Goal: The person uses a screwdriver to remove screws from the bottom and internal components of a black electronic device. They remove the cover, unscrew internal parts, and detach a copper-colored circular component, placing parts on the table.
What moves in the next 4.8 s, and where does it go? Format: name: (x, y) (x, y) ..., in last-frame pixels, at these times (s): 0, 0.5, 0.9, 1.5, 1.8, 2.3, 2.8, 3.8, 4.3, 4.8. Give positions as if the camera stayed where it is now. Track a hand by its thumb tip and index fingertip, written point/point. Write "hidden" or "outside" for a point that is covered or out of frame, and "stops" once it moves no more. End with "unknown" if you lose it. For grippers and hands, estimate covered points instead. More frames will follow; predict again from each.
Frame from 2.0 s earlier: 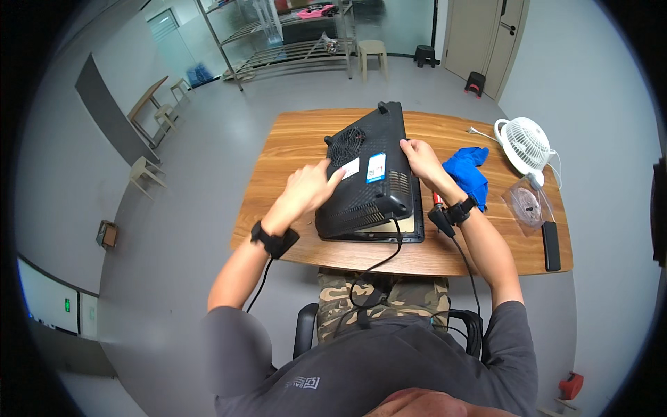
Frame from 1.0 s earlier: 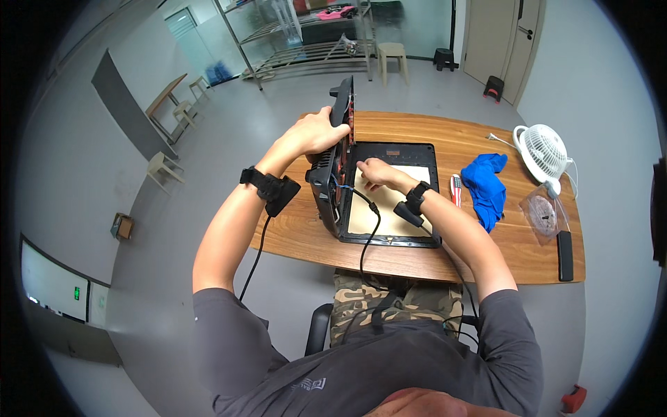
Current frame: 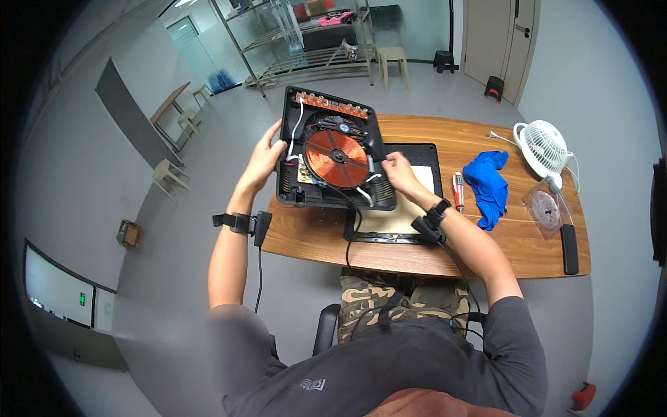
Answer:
black induction cooker housing with copper coil: (333, 152) (394, 184) (393, 188) stops
red and white screwdriver: (460, 193) (460, 193) (460, 193) (460, 193) (460, 193) (460, 193) (460, 193) (459, 194) (449, 145) (379, 173)
left hand: (283, 144)/(281, 121) (350, 190)/(349, 165) (350, 186)/(347, 171) (354, 186)/(351, 171) (353, 188)/(348, 173) (385, 211)/(383, 207) (357, 231)/(347, 233) (373, 230)/(365, 213) (374, 215)/(371, 205) (380, 202)/(370, 198)
right hand: (381, 161)/(385, 160) (445, 180)/(450, 177) (443, 187)/(447, 185) (446, 192)/(450, 190) (444, 194)/(448, 193) (441, 195)/(446, 196) (441, 190)/(446, 196) (453, 187)/(466, 182) (451, 138)/(462, 126) (376, 185)/(379, 167)

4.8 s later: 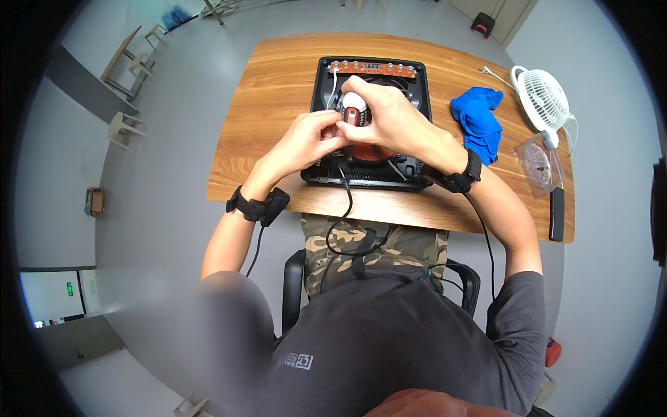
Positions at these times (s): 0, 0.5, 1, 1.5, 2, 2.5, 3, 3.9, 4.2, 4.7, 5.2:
red and white screwdriver: (352, 115) (349, 118) (343, 115) (338, 115) (343, 114) (338, 110) (340, 110) (348, 120) (345, 113) stops
left hand: (349, 139)/(336, 133) (343, 140)/(340, 131) (342, 142)/(336, 134) (340, 144)/(337, 133) (344, 143)/(335, 132) (347, 141)/(340, 129) (347, 144)/(340, 130) (342, 139)/(335, 125) (354, 135)/(344, 113) (357, 142)/(347, 130) (349, 144)/(342, 128)
right hand: (345, 120)/(349, 96) (342, 125)/(347, 101) (335, 127)/(341, 97) (330, 130)/(340, 99) (328, 127)/(348, 99) (325, 116)/(340, 101) (331, 116)/(344, 102) (332, 127)/(344, 108) (332, 117)/(343, 102) (324, 122)/(350, 107) (330, 124)/(351, 111)

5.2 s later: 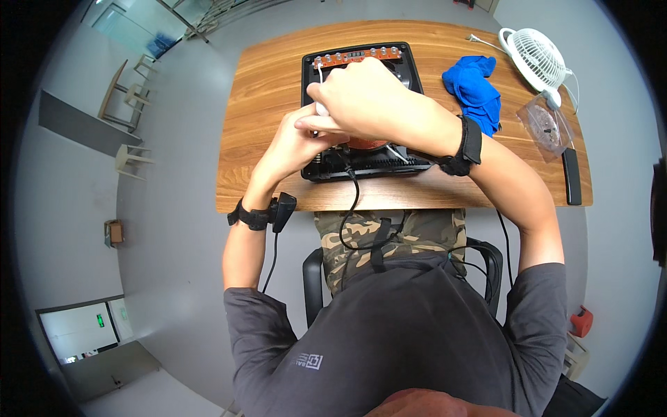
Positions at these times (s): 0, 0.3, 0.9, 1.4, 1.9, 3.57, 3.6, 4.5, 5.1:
right hand: (317, 119)/(336, 103) (322, 119)/(329, 104) (320, 119)/(321, 102) (310, 121)/(340, 99) (327, 117)/(333, 94) (322, 122)/(333, 96) (322, 123)/(332, 97) (327, 118)/(331, 85) (315, 111)/(334, 87)

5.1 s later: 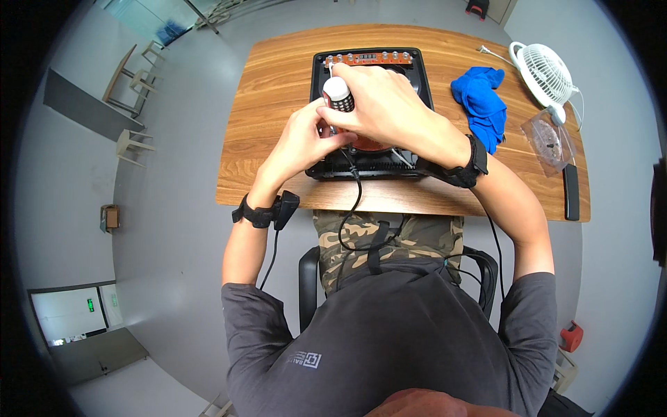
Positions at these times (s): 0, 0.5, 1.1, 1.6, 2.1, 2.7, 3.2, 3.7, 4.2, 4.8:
red and white screwdriver: (340, 101) (366, 90) (376, 88) (380, 86) (377, 87) (378, 87) (388, 79) (403, 70) (407, 47) (408, 55)
left hand: (348, 136)/(338, 121) (349, 149)/(349, 140) (351, 144)/(350, 143) (350, 146)/(348, 142) (353, 146)/(353, 141) (351, 145)/(352, 139) (282, 137)/(281, 134) (286, 146)/(286, 146) (326, 95)/(326, 89) (404, 81)/(403, 77)
right hand: (325, 109)/(344, 86) (345, 96)/(367, 73) (355, 92)/(378, 74) (359, 90)/(381, 73) (356, 91)/(380, 76) (358, 91)/(381, 74) (370, 83)/(393, 72) (384, 68)/(406, 65) (391, 44)/(409, 38) (392, 52)/(411, 43)

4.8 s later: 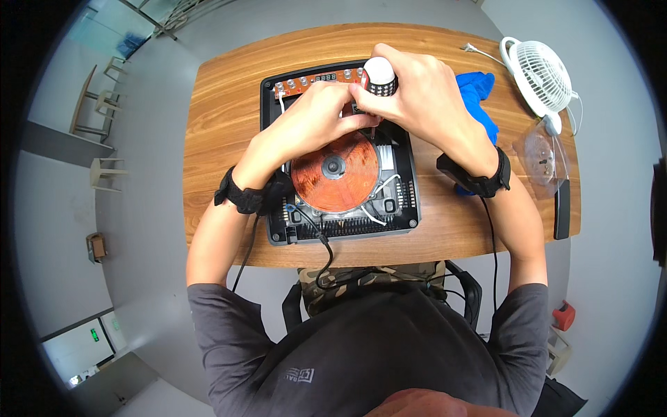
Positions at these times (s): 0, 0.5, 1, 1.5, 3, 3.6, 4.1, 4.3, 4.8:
red and white screwdriver: (377, 87) (377, 87) (378, 86) (382, 86) (369, 74) (372, 74) (361, 83) (362, 76) (368, 75)
left hand: (374, 122)/(372, 113) (374, 122)/(371, 115) (375, 122)/(367, 112) (376, 121)/(368, 107) (382, 113)/(376, 97) (379, 115)/(376, 102) (375, 117)/(376, 106) (377, 115)/(371, 99) (380, 116)/(378, 104)
right hand: (355, 90)/(381, 71) (355, 94)/(377, 69) (355, 96)/(378, 69) (361, 97)/(386, 78) (357, 76)/(375, 54) (348, 80)/(383, 69) (353, 94)/(372, 72) (355, 81)/(383, 70) (361, 81)/(372, 59)

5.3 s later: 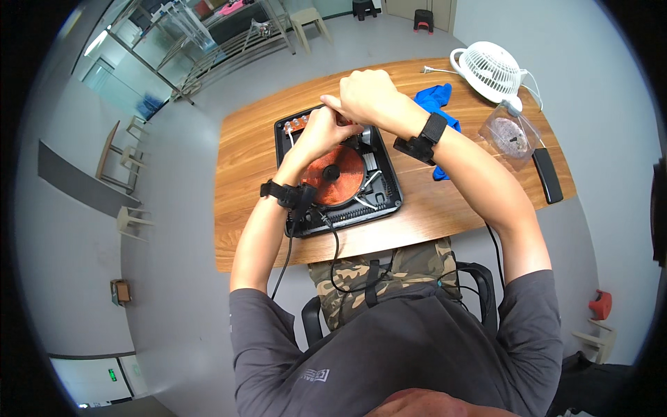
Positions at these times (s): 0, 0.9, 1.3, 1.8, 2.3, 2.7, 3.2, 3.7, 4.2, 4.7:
red and white screwdriver: (342, 108) (343, 105) (342, 103) (344, 104) (348, 103) (348, 105) (347, 101) (310, 101) (354, 87) (411, 141)
left hand: (359, 129)/(352, 119) (362, 128)/(353, 119) (361, 128)/(350, 118) (361, 127)/(352, 116) (354, 134)/(352, 125) (347, 148)/(349, 143) (350, 146)/(348, 142) (297, 145)/(295, 141) (265, 195)/(265, 195) (275, 201)/(274, 200)
right hand: (323, 101)/(352, 99) (337, 112)/(343, 92) (337, 111)/(346, 91) (328, 112)/(346, 91) (337, 110)/(353, 88) (340, 109)/(357, 92) (340, 102)/(353, 86) (300, 99)/(319, 83) (342, 72)/(360, 67) (395, 129)/(414, 122)

